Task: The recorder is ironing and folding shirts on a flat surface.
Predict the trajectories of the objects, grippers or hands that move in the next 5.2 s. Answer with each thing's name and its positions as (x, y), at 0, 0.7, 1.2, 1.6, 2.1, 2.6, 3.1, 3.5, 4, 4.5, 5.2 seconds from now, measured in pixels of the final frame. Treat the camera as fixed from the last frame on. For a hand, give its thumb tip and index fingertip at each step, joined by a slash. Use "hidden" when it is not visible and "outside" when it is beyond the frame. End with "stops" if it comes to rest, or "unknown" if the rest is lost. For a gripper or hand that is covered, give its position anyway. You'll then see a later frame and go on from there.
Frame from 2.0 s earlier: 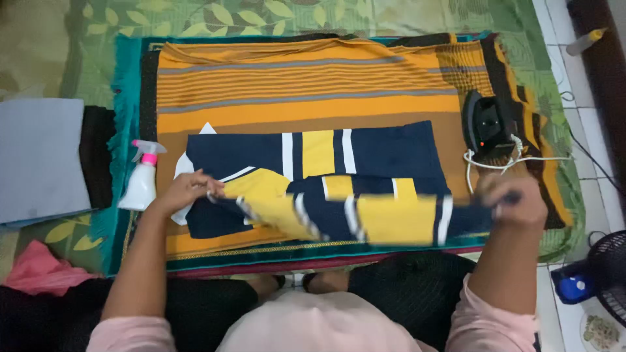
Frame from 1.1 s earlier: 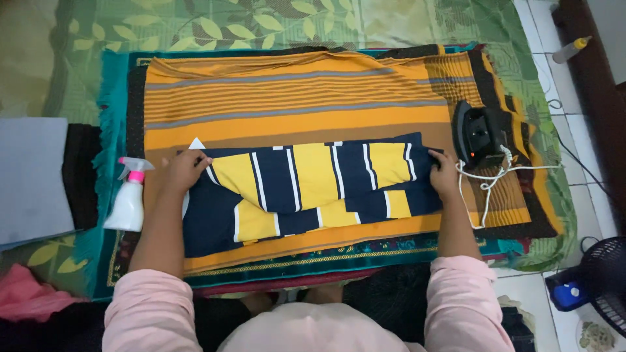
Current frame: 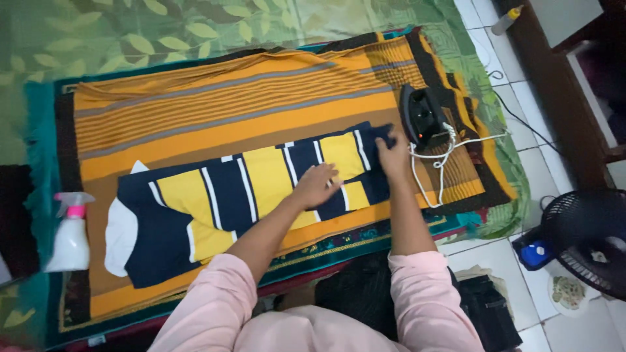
navy and yellow striped shirt with white collar: (256, 196) (260, 195) (258, 193) (258, 189) (266, 176) (227, 197) (214, 200) (222, 196) (214, 200) (244, 188) (263, 197)
left hand: (341, 179)/(335, 165) (317, 160)/(314, 143) (219, 198)/(209, 185) (118, 261)/(114, 258) (149, 252)/(153, 277) (147, 253)/(138, 252) (144, 246)/(127, 248) (145, 253)/(120, 243) (137, 239)/(104, 229) (106, 247)/(82, 237) (166, 223)/(143, 207)
right hand: (378, 138)/(389, 134) (330, 157)/(334, 137) (355, 158)/(376, 154) (329, 143)/(343, 128) (136, 170)/(147, 161) (136, 179)/(142, 177) (100, 192)/(105, 195) (140, 195)/(137, 197) (141, 204)/(140, 210) (105, 194)/(91, 188) (210, 205)/(205, 180)

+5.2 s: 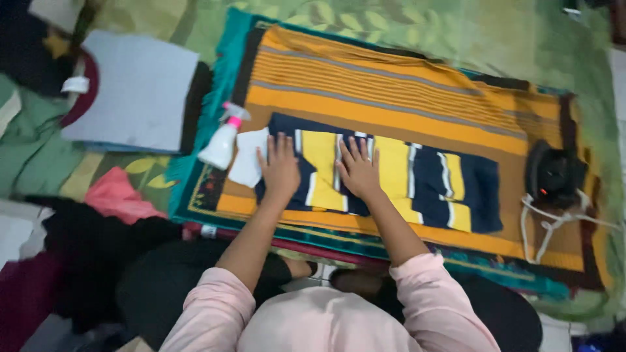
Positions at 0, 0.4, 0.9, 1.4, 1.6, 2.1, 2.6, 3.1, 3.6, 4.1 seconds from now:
navy and yellow striped shirt with white collar: (377, 178) (357, 173) (350, 172) (369, 179) (357, 175) stops
black clothes iron with white cord: (553, 174) (553, 174) (553, 174) (553, 174) (553, 174) (553, 174) (523, 185) (456, 188) (496, 209) (518, 210)
left hand: (295, 161)/(287, 138) (339, 177)/(340, 159) (444, 163)/(438, 172) (435, 149)/(452, 168) (438, 144)/(442, 158) (447, 185)/(450, 159) (447, 199)/(443, 178) (438, 195)/(437, 176) (448, 206)/(444, 178) (438, 165)/(424, 146)
right hand: (337, 162)/(342, 140) (442, 197)/(450, 186) (488, 182)/(494, 178) (476, 178)/(480, 176) (454, 189)/(456, 178) (505, 195)/(529, 177) (547, 189)/(549, 181) (480, 183)/(492, 193) (520, 204)/(534, 217) (545, 205)/(556, 220)

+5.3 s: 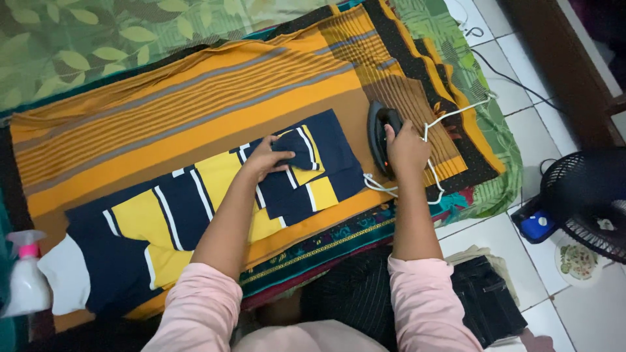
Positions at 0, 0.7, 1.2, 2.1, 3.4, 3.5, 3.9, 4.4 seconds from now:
navy and yellow striped shirt with white collar: (207, 205) (208, 206) (208, 206) (200, 202) (172, 232) (170, 233) (162, 237) (168, 230)
black clothes iron with white cord: (383, 139) (307, 169) (307, 169) (387, 150) stops
left hand: (294, 155)/(281, 138) (279, 166)/(274, 153) (275, 163)/(272, 156) (307, 179)/(295, 157) (220, 192)/(201, 179) (224, 209)/(182, 179) (229, 207)/(213, 187) (278, 196)/(263, 172)
right hand: (388, 125)/(406, 128) (309, 148)/(322, 146) (305, 146)/(321, 147) (327, 153)/(352, 146) (231, 212)/(229, 184) (232, 213)/(230, 184) (231, 209)/(232, 181) (340, 132)/(342, 118)

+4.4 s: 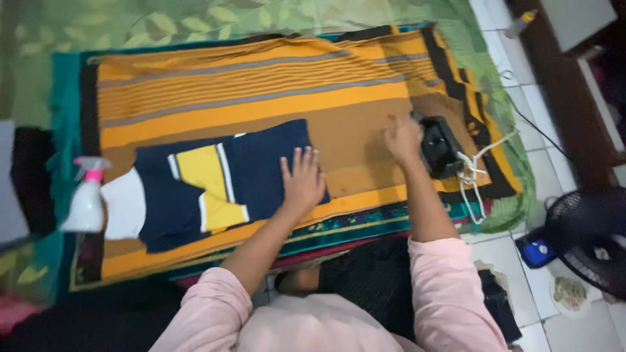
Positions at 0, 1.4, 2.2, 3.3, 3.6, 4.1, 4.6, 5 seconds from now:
navy and yellow striped shirt with white collar: (223, 184) (223, 184) (223, 184) (223, 184) (223, 184) (223, 184) (228, 187) (292, 177)
black clothes iron with white cord: (437, 146) (297, 185) (282, 167) (247, 190) (256, 225) (346, 169) (374, 176) (374, 176)
left hand: (322, 176)/(313, 151) (297, 231)/(294, 207) (292, 230)/(286, 209) (233, 211)/(224, 196) (246, 194)/(235, 183) (280, 196)/(272, 173) (262, 189)/(249, 169) (293, 178)/(284, 159)
right hand: (387, 129)/(391, 116) (296, 177)/(320, 167) (288, 169)/(313, 159) (259, 144)/(273, 156) (278, 188)/(298, 187) (370, 128)/(380, 140) (304, 169)/(324, 165) (359, 150)/(373, 142)

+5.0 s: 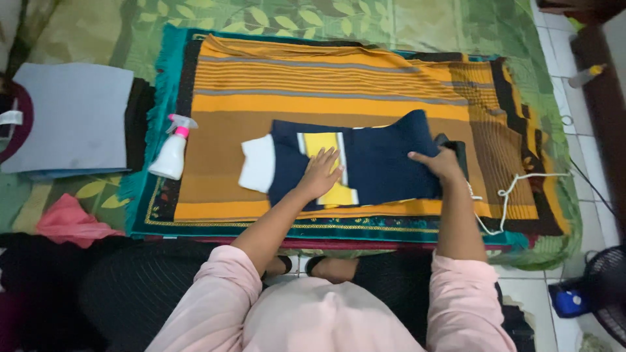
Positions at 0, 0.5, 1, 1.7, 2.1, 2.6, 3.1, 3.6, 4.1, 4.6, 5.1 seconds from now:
navy and yellow striped shirt with white collar: (347, 164) (328, 160) (324, 168) (320, 161) (323, 157) (323, 160) (325, 168) stops
black clothes iron with white cord: (453, 152) (453, 152) (445, 175) (356, 159) (352, 165) (368, 173) (367, 183) (302, 154) (314, 187) (298, 203) (345, 178)
left hand: (342, 169)/(337, 150) (298, 133)/(318, 138) (306, 154)/(294, 143) (300, 173)/(284, 154) (324, 201)/(316, 174) (302, 164)/(288, 159) (302, 174)/(282, 162) (295, 190)/(288, 182) (248, 179)/(242, 172) (232, 169)/(234, 161) (286, 160)/(285, 151)
right hand: (411, 156)/(424, 153) (329, 165)/(341, 140) (450, 161)/(472, 157) (356, 136)/(366, 148) (356, 146)/(369, 152) (371, 153)/(381, 158) (367, 162)/(371, 164) (309, 129)/(323, 134) (306, 173)/(320, 175) (295, 203)/(311, 195) (349, 163)/(353, 172)

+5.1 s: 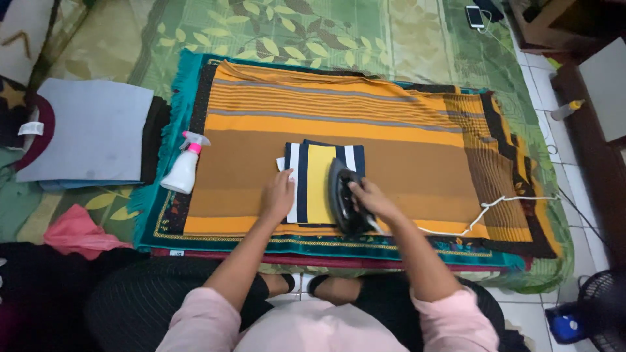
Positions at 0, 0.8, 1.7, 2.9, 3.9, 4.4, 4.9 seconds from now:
navy and yellow striped shirt with white collar: (321, 183) (321, 183) (343, 189) (354, 194) (354, 194) (345, 192) (347, 189)
black clothes iron with white cord: (347, 198) (366, 194) (443, 205) (423, 196) (391, 229) (383, 191) (381, 168)
left hand: (291, 180)/(289, 171) (299, 186)/(297, 169) (300, 162)/(317, 171) (334, 201)/(317, 175) (353, 207)/(344, 183) (364, 141)/(360, 142) (359, 137)/(355, 138)
right hand: (350, 185)/(354, 194) (361, 172)/(371, 176) (349, 191)/(345, 175) (427, 193)/(426, 196) (391, 210)/(401, 215) (382, 175)/(391, 183) (380, 156)/(386, 162)

